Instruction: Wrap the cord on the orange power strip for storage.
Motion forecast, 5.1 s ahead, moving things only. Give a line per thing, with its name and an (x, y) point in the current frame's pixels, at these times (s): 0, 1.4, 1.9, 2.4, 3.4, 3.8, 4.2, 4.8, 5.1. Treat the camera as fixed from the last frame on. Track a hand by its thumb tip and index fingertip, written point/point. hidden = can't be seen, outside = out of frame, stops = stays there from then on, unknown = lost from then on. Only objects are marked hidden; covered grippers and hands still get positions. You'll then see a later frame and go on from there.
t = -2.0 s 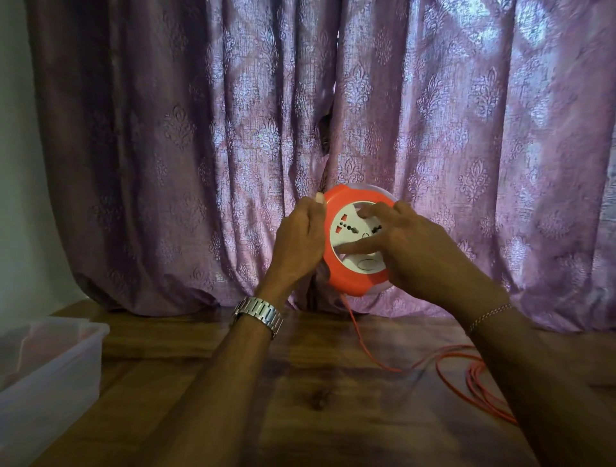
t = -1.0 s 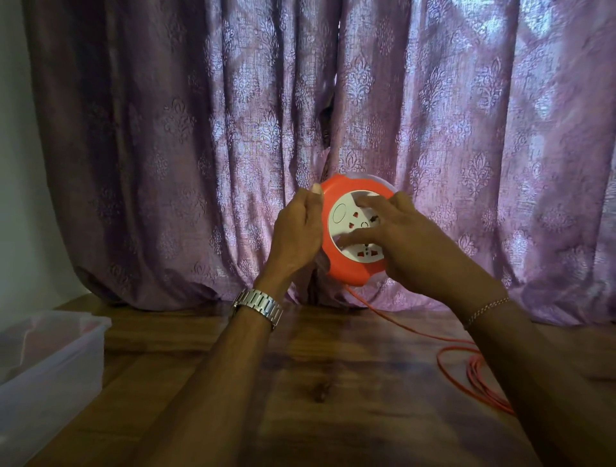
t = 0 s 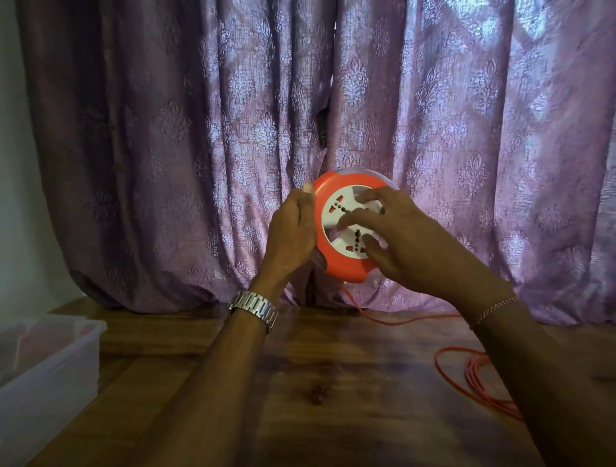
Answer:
orange round power strip reel: (356, 225) (363, 229) (371, 237) (367, 233) (367, 225) (360, 225) (361, 227) (366, 229) (359, 221)
left hand: (310, 182)/(313, 213) (319, 186)/(321, 215) (327, 192)/(325, 217) (323, 191)/(323, 218) (316, 184)/(320, 213) (313, 183)/(315, 213) (314, 185)/(316, 213) (317, 185)/(318, 214) (311, 179)/(314, 210)
right hand: (367, 240)/(341, 225) (388, 254)/(343, 239) (361, 257)/(351, 212) (358, 236)/(367, 211) (343, 235)/(361, 193) (372, 236)/(348, 222) (389, 257)/(338, 241) (349, 242)/(356, 199) (370, 230)/(356, 223)

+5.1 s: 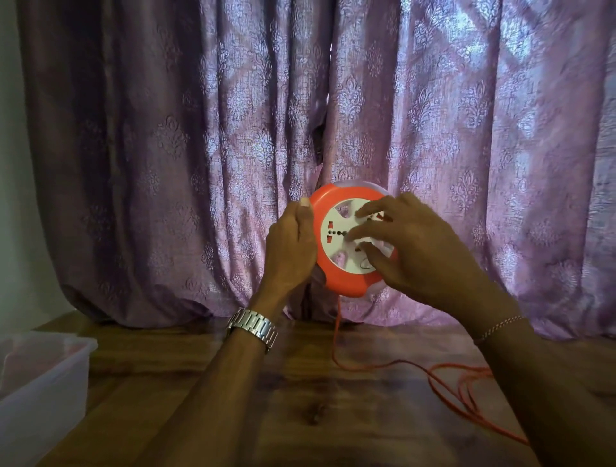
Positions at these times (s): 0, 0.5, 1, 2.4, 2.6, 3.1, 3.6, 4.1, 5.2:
orange round power strip reel: (355, 238) (359, 241) (363, 246) (363, 245) (359, 245) (359, 246) (365, 247) (363, 250) (360, 248)
left hand: (307, 196)/(310, 226) (312, 196)/(315, 226) (317, 201)/(316, 230) (317, 200)/(317, 230) (314, 200)/(314, 231) (316, 201)/(316, 231) (321, 202)/(319, 232) (320, 205)/(319, 232) (316, 203)/(315, 233)
right hand: (365, 247)/(352, 239) (377, 267)/(338, 258) (346, 262)/(350, 218) (343, 262)/(353, 217) (367, 255)/(352, 252) (370, 263)/(336, 244) (348, 257)/(365, 220) (374, 272)/(337, 263) (380, 267)/(340, 263)

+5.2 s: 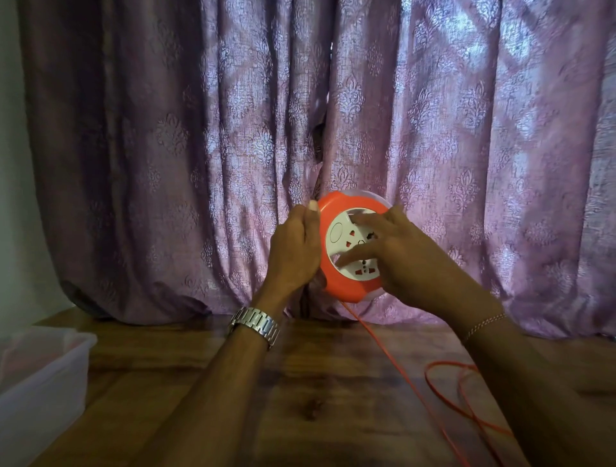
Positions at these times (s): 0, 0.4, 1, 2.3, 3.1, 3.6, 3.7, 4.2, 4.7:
right hand: (379, 264)/(339, 261) (364, 272)/(332, 239) (349, 241)/(369, 226) (337, 245)/(361, 210) (377, 265)/(336, 252) (343, 255)/(356, 212) (339, 249)/(360, 208) (385, 268)/(339, 258) (363, 265)/(336, 227)

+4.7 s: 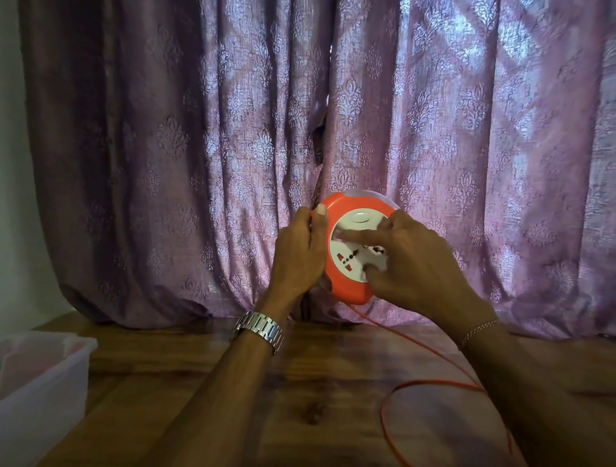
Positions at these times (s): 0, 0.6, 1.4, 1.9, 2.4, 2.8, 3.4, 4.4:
right hand: (364, 268)/(337, 230) (366, 255)/(354, 244) (343, 264)/(351, 218) (359, 251)/(355, 241) (365, 277)/(337, 258) (339, 262)/(356, 214) (385, 278)/(339, 267) (339, 264)/(358, 223)

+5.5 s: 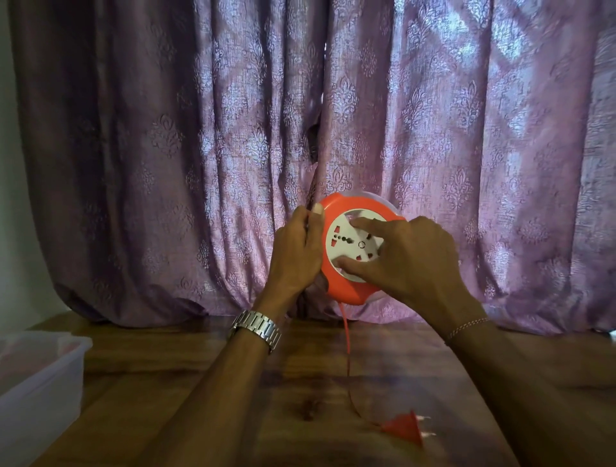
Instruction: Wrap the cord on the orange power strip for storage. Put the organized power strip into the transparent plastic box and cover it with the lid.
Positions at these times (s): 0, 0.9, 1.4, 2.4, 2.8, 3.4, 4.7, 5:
orange round power strip reel: (361, 247) (356, 247) (358, 244) (359, 254) (359, 255) (341, 263) (138, 294) (150, 290)
transparent plastic box: (35, 394) (35, 394) (35, 394) (35, 394) (35, 394) (35, 394) outside (16, 419)
left hand: (319, 205)/(315, 232) (317, 202)/(312, 230) (316, 202)/(313, 230) (322, 209)/(316, 235) (318, 212)/(314, 238) (295, 221)/(300, 252) outside (47, 407)/(4, 405)
right hand: (336, 259)/(352, 218) (360, 261)/(329, 245) (346, 246)/(355, 219) (351, 277)/(338, 232) (336, 267)/(349, 221) (383, 255)/(390, 261) (94, 307)/(135, 284) (110, 302)/(144, 284)

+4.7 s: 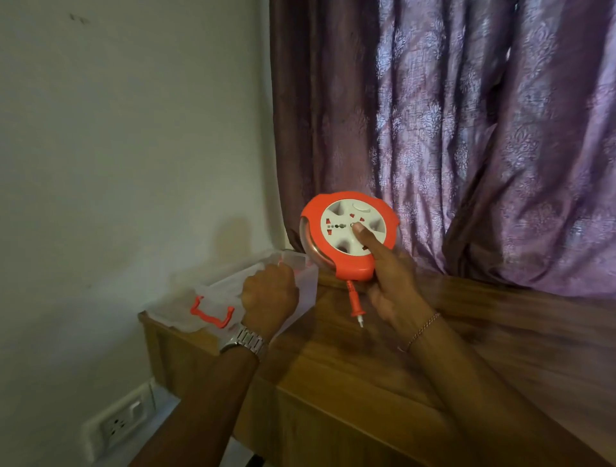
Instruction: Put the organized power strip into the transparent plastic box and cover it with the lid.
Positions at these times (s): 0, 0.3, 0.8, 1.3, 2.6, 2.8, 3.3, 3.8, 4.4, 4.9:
orange round power strip reel: (350, 233) (357, 231) (449, 222) (499, 223) (482, 324) stops
transparent plastic box: (262, 297) (287, 295) (397, 313) (481, 332) (492, 338) (492, 339) (497, 335) stops
transparent plastic lid: (181, 310) (181, 310) (181, 310) (181, 310) (181, 310) (181, 310) (181, 310) (181, 310) (207, 293) (242, 259)
left hand: (288, 278)/(279, 276) (314, 285)/(295, 281) (421, 320)/(373, 309) (518, 334)/(470, 321) (506, 330)/(476, 314) (508, 329)/(476, 315) (407, 280)/(392, 264) (242, 291)/(223, 279) (187, 309)/(145, 314) (220, 280)/(191, 270)
right hand: (350, 229)/(359, 223) (357, 228)/(364, 223) (475, 211)/(462, 223) (533, 207)/(523, 206) (492, 306)/(488, 315) (493, 305)/(490, 312) (399, 265)/(417, 249) (257, 278)/(262, 274) (232, 284)/(241, 270) (310, 221)/(293, 242)

